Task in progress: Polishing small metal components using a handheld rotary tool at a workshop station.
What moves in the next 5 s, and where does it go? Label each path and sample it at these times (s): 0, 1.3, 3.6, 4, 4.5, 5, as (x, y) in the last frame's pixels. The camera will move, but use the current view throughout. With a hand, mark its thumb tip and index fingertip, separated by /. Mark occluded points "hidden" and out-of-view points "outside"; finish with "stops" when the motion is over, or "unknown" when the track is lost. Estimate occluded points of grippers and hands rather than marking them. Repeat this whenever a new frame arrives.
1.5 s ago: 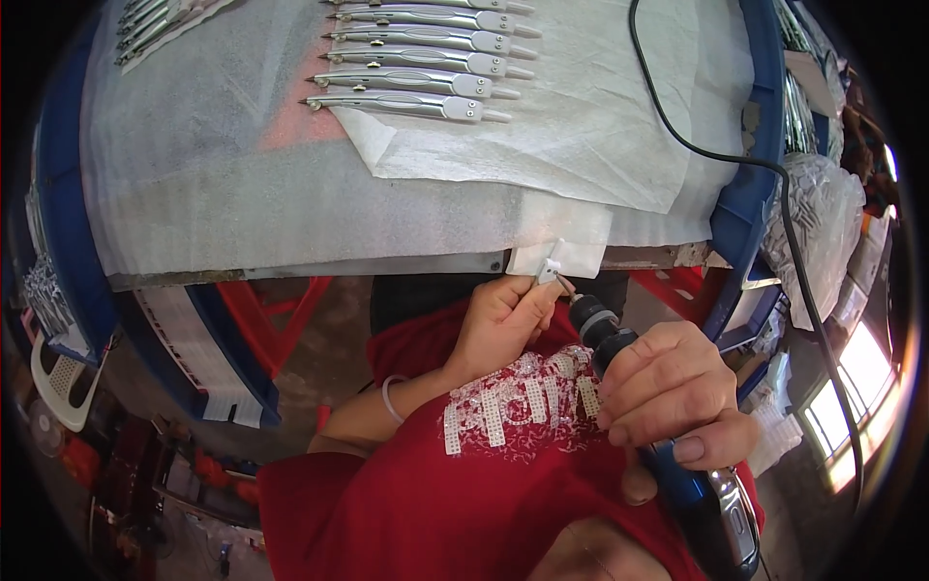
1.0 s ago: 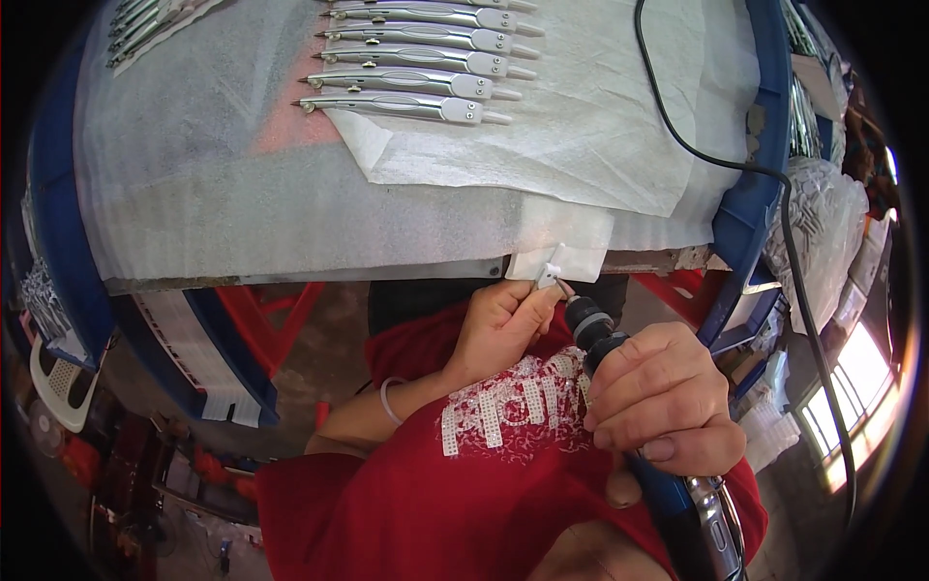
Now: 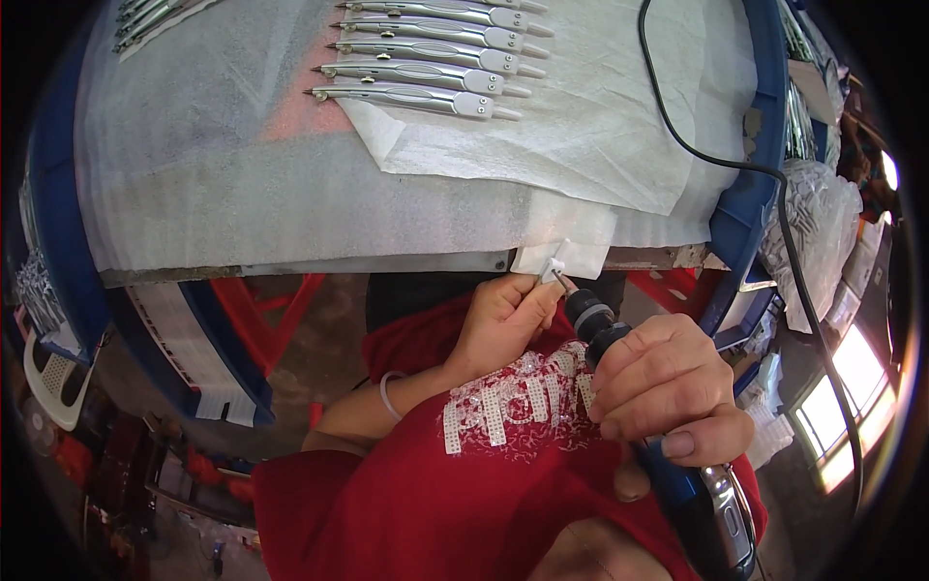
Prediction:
black and blue corded rotary tool: (662, 439) (669, 438) (736, 328) (723, 325) (736, 339) (733, 323)
right hand: (608, 493)/(676, 445) (618, 479)/(681, 434) (658, 327)/(703, 258) (648, 329)/(694, 264) (660, 331)/(713, 269) (665, 315)/(713, 254)

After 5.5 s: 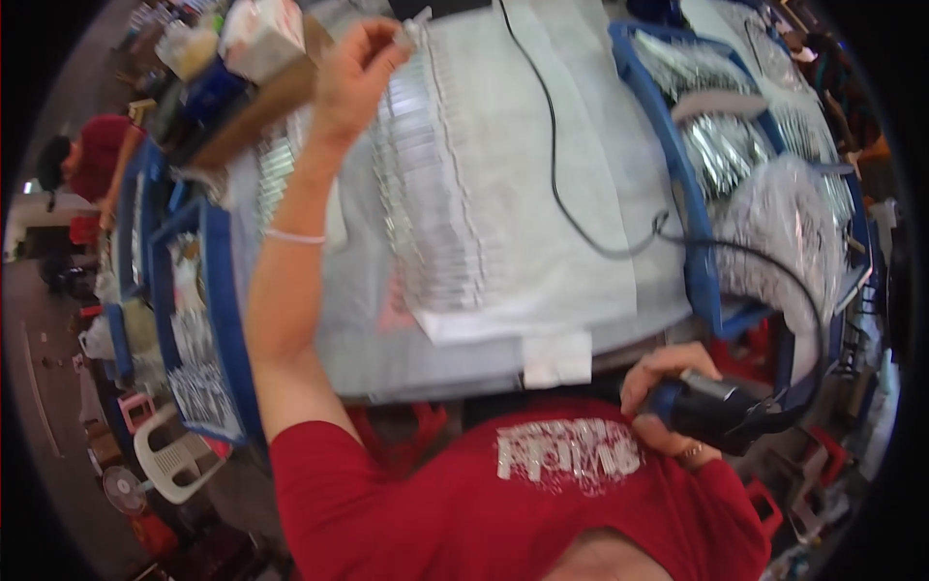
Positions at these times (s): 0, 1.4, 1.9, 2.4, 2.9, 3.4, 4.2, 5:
black and blue corded rotary tool: (708, 410) (637, 447) (576, 458) (563, 455) (561, 449) (572, 455) (563, 450) (562, 452)
silver metal drawing compass: (398, 41) (559, 394) stops
left hand: (404, 54)/(400, 42) (564, 388)/(582, 389) stops
right hand: (624, 423)/(649, 364) (614, 484)/(642, 423) (558, 498)/(577, 463) (543, 487)/(561, 463) (552, 468)/(560, 454) (561, 497)/(573, 450) (555, 467)/(563, 449) (544, 496)/(555, 450)

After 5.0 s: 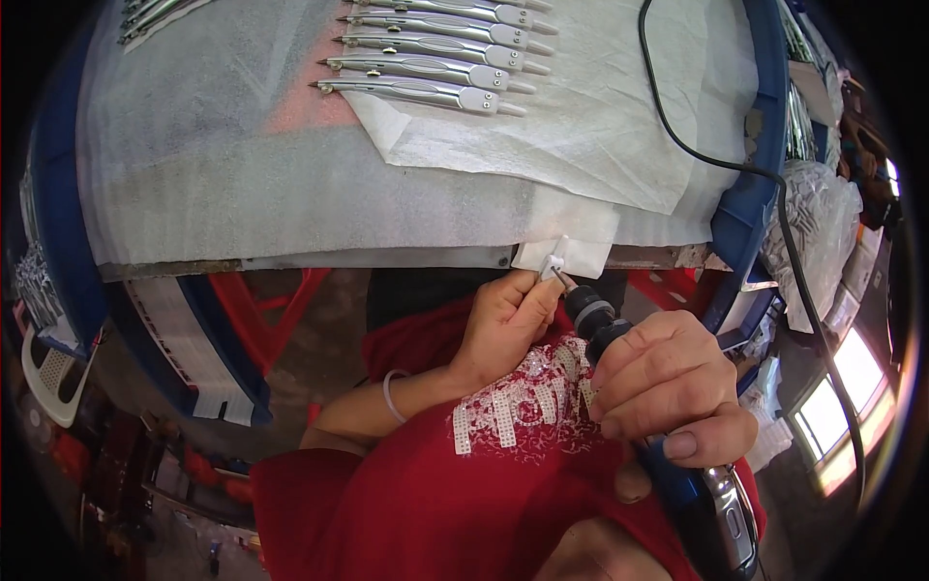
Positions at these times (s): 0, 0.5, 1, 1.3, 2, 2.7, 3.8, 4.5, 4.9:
black and blue corded rotary tool: (662, 439) (653, 440) (663, 437) (665, 436) (657, 431) (705, 282) (698, 293) (694, 314) (701, 305)
silver metal drawing compass: (537, 286) (537, 286) (534, 286) (538, 287) (535, 287) (557, 306) hidden hidden hidden
left hand: (551, 282)/(570, 292) (549, 281)/(568, 291) (555, 283)/(567, 297) (557, 283)/(569, 297) (557, 284)/(570, 296) (563, 301)/(583, 318) unknown
right hand: (606, 497)/(675, 448) (616, 470)/(651, 436) (615, 491)/(684, 440) (616, 492)/(683, 444) (617, 476)/(673, 433) (625, 318)/(640, 243) (632, 323)/(655, 258) (631, 344)/(653, 282) (644, 330)/(666, 274)

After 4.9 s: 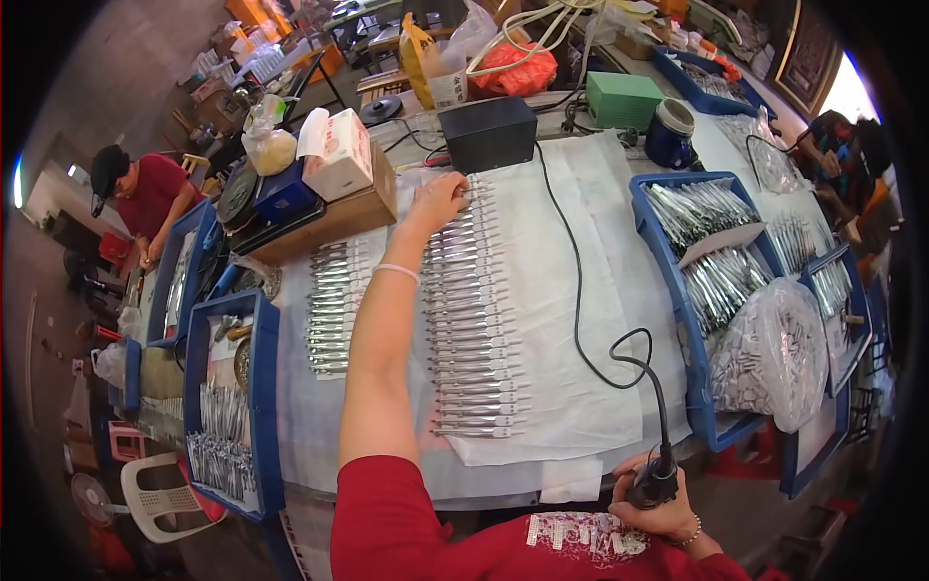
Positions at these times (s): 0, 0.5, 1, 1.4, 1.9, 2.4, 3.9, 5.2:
black and blue corded rotary tool: (652, 484) (644, 491) (652, 508) (632, 489) (630, 481) (629, 476) (586, 551) (581, 549)
silver metal drawing compass: hidden (455, 192) (498, 407) (558, 525) (563, 512) (565, 515) (572, 512) (572, 511)
left hand: (463, 204)/(463, 193) (459, 199)/(459, 189) (513, 415)/(514, 392) (559, 515)/(578, 516) (554, 490)/(579, 506) (556, 494)/(582, 509) (580, 505)/(594, 508) (580, 506)/(593, 512)
right hand: (608, 511)/(620, 478) (602, 516)/(614, 481) (607, 533)/(615, 496) (604, 515)/(608, 487) (603, 507)/(608, 478) (601, 501)/(606, 473) outside/(585, 554) outside/(583, 541)

